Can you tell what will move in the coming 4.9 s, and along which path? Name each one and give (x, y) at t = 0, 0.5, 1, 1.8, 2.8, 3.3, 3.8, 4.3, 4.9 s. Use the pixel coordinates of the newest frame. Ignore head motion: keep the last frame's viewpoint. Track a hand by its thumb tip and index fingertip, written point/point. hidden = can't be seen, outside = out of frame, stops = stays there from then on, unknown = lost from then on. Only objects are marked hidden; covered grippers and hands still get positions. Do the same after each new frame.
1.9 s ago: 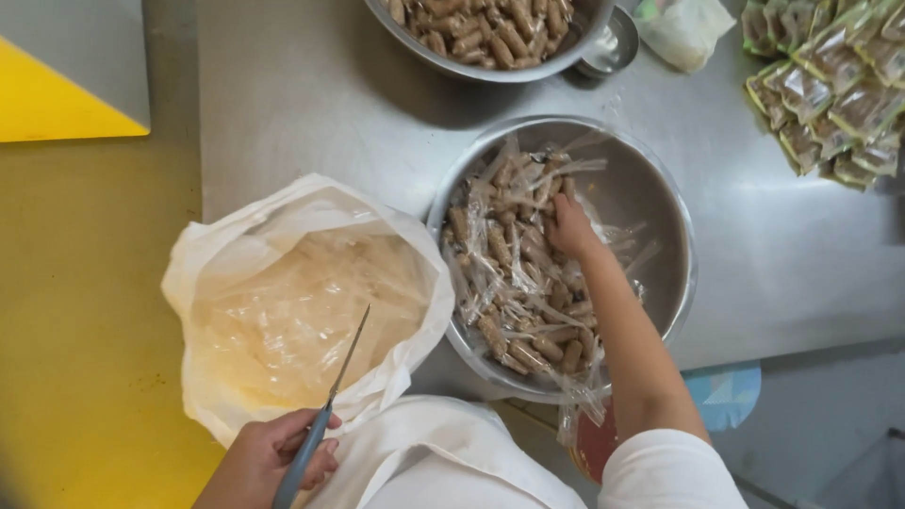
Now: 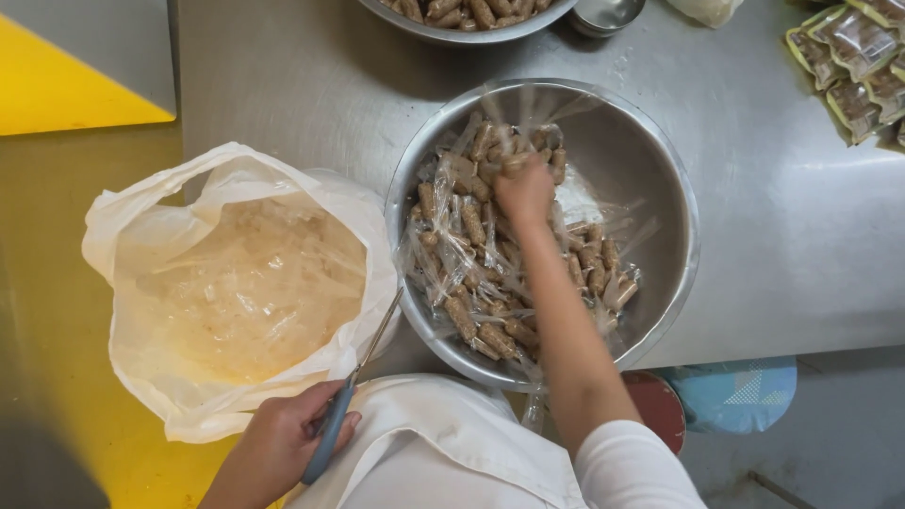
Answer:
blue-gray handled scissors: (348, 386) (339, 386) (302, 378) (239, 410) (205, 432) (214, 426) (125, 468) (235, 423) (244, 410)
bunch of wrapped brown sausages: (523, 158) (594, 146) (576, 164) (307, 322) (307, 326) (302, 334) (257, 272) (284, 258) (289, 258)
left hand: (356, 424)/(352, 402) (348, 419)/(347, 391) (323, 407)/(323, 378) (237, 461)/(234, 454) (198, 481)/(201, 478) (205, 476)/(209, 468) outside/(169, 505) (246, 461)/(270, 466) (253, 443)/(281, 447)
right hand: (508, 178)/(520, 167) (580, 159)/(595, 148) (546, 178)/(568, 160) (307, 359)/(295, 309) (314, 370)/(314, 329) (309, 379)/(308, 336) (241, 281)/(241, 246) (274, 249)/(273, 226) (266, 249)/(284, 227)

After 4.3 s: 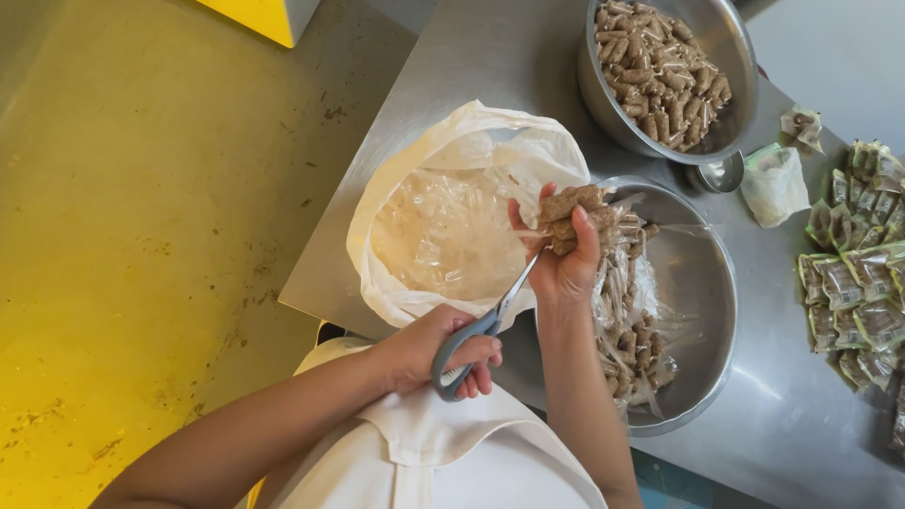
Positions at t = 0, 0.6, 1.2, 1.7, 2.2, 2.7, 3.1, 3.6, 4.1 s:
blue-gray handled scissors: (492, 317) (496, 311) (481, 300) (460, 314) (452, 301) (433, 285) (478, 283) (525, 301) (532, 317)
bunch of wrapped brown sausages: (573, 218) (569, 219) (560, 231) (537, 242) (537, 244) hidden hidden hidden hidden
left hand: (502, 349)/(499, 364) (506, 339)/(504, 354) (492, 327)/(487, 342) (468, 339)/(468, 353) (451, 329)/(456, 348) (434, 313)/(442, 327) (485, 315)/(487, 326) (537, 334)/(533, 341) (547, 344)/(540, 349)
right hand: (577, 208)/(579, 193) (572, 205)/(571, 197) (559, 220)/(569, 217) (515, 247)/(525, 235) (531, 239)/(533, 228) (755, 150)/(772, 150) (619, 277)/(609, 270) (639, 269)/(632, 271) (639, 277)/(641, 257)

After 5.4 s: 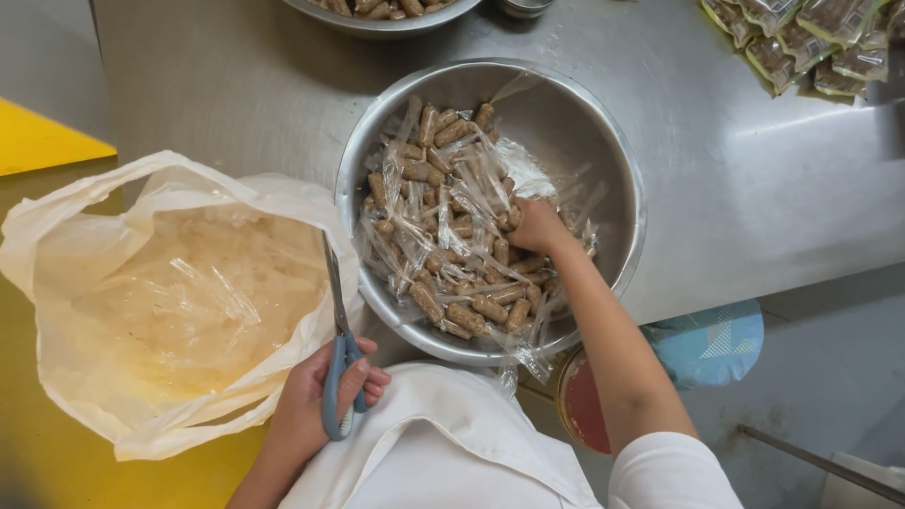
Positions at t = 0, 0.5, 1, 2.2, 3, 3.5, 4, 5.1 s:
blue-gray handled scissors: (344, 335) (346, 335) (275, 387) (207, 408) (199, 424) (200, 422) (191, 431) (183, 452)
bunch of wrapped brown sausages: (512, 216) (493, 248) (470, 216) (277, 286) (275, 276) (282, 296) (286, 298) (211, 240)
left hand: (365, 359)/(374, 352) (367, 362)/(376, 354) (284, 434)/(292, 390) (220, 457)/(215, 456) (209, 472)/(221, 467) (211, 468)/(223, 468) (203, 473)/(213, 480) (192, 503)/(221, 506)
right hand: (514, 236)/(515, 216) (488, 267)/(505, 236) (440, 239)/(461, 189) (277, 321)/(258, 276) (293, 279)/(261, 263) (299, 295)/(270, 283) (307, 297)/(278, 282) (194, 233)/(218, 197)

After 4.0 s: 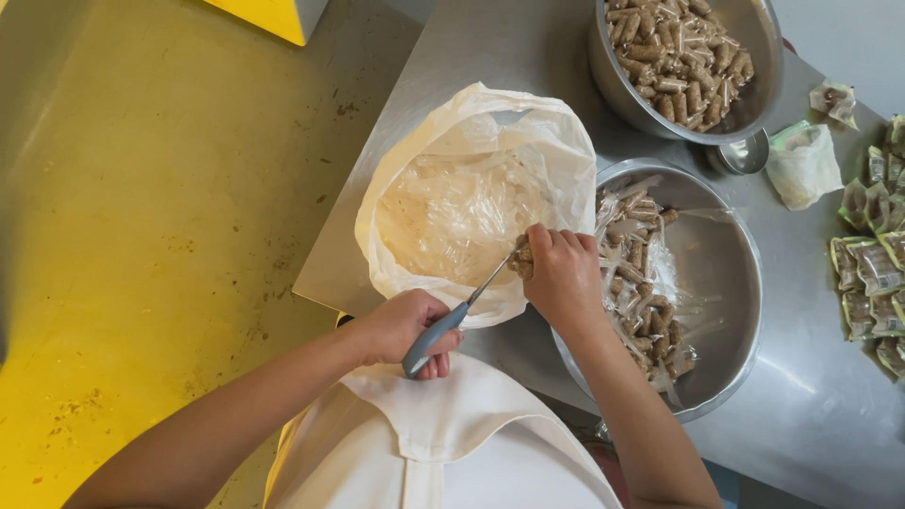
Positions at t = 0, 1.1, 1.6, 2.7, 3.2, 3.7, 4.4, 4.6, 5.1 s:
blue-gray handled scissors: (462, 308) (525, 321) (508, 302) (503, 291) (494, 299) (469, 296) (539, 313) (552, 320) (561, 318)
bunch of wrapped brown sausages: (525, 256) (624, 197) (609, 205) (587, 223) (583, 229) hidden hidden hidden hidden
left hand: (458, 344)/(452, 354) (525, 360)/(522, 376) (519, 335)/(515, 351) (514, 320)/(511, 338) (500, 334)/(498, 343) (475, 324)/(475, 339) (546, 344)/(543, 351) (560, 347)/(556, 356) (572, 348)/(566, 352)
right hand: (537, 265)/(534, 242) (633, 189)/(655, 177) (619, 195)/(631, 185) (601, 197)/(598, 235) (600, 210)/(595, 217) unknown

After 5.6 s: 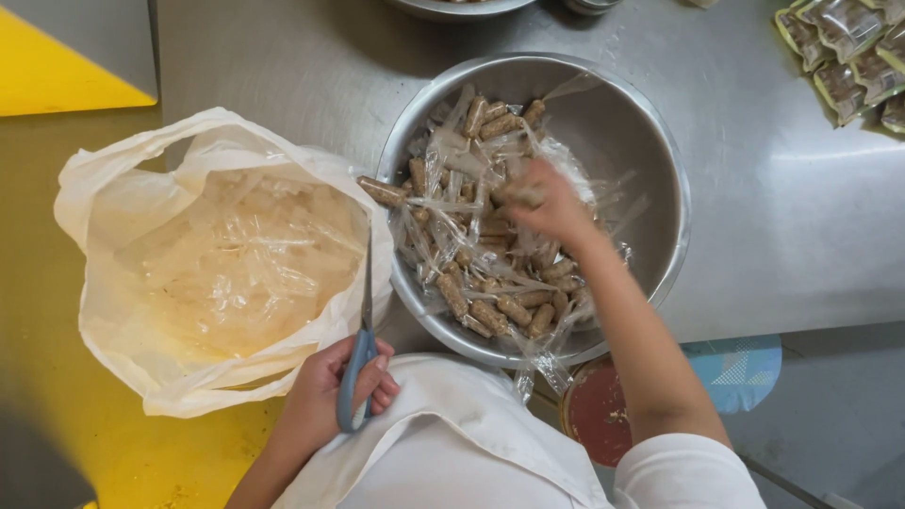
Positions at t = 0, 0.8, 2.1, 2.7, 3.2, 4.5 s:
blue-gray handled scissors: (365, 331) (316, 352) (215, 379) (223, 371) (209, 371) (218, 392)
bunch of wrapped brown sausages: (520, 194) (373, 187) (295, 270) (295, 259) (281, 280) (297, 216)
left hand: (386, 361)/(391, 360) (336, 380)/(342, 378) (220, 430)/(219, 425) (224, 421)/(225, 416) (216, 414)/(225, 413) (228, 430)/(258, 436)
right hand: (514, 210)/(512, 201) (352, 204)/(366, 173) (304, 309)/(295, 263) (312, 259)/(287, 243) (284, 271)/(268, 254) (286, 209)/(293, 184)

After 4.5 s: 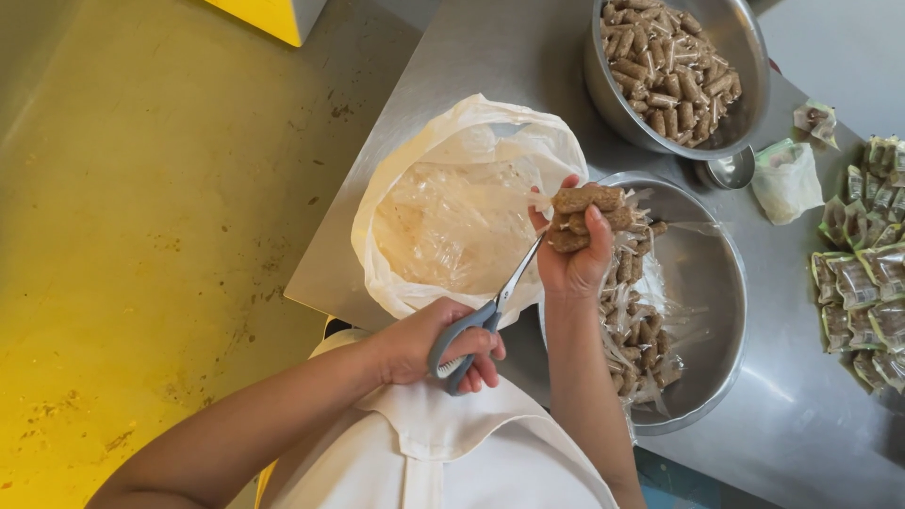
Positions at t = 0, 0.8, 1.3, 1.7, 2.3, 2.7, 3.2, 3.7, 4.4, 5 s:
blue-gray handled scissors: (492, 308) (488, 305) (480, 302) (482, 309) (554, 325) (563, 333) (562, 328) (573, 329) (478, 306) (459, 306)
bunch of wrapped brown sausages: (585, 216) (581, 230) (696, 138) hidden hidden hidden hidden hidden hidden hidden
bunch of wrapped brown sausages: hidden hidden hidden hidden (665, 273) (641, 291) (689, 271) (625, 268) (574, 257) (540, 267)
left hand: (500, 340)/(500, 357) (494, 334)/(493, 348) (487, 331)/(482, 346) (489, 341)/(489, 352) (562, 354)/(558, 361) (574, 359)/(569, 361) (576, 353)/(571, 357) (580, 362)/(573, 362) (465, 349)/(462, 348) (445, 345)/(436, 341)
right hand: (589, 209)/(595, 195) (582, 218)/(585, 206) (720, 145)/(742, 150) (628, 262)/(634, 267) (660, 287)/(655, 274) (640, 299)/(635, 284) (665, 274)/(679, 261) (609, 273)/(642, 262) (553, 285)/(567, 249) (539, 288)/(536, 252)

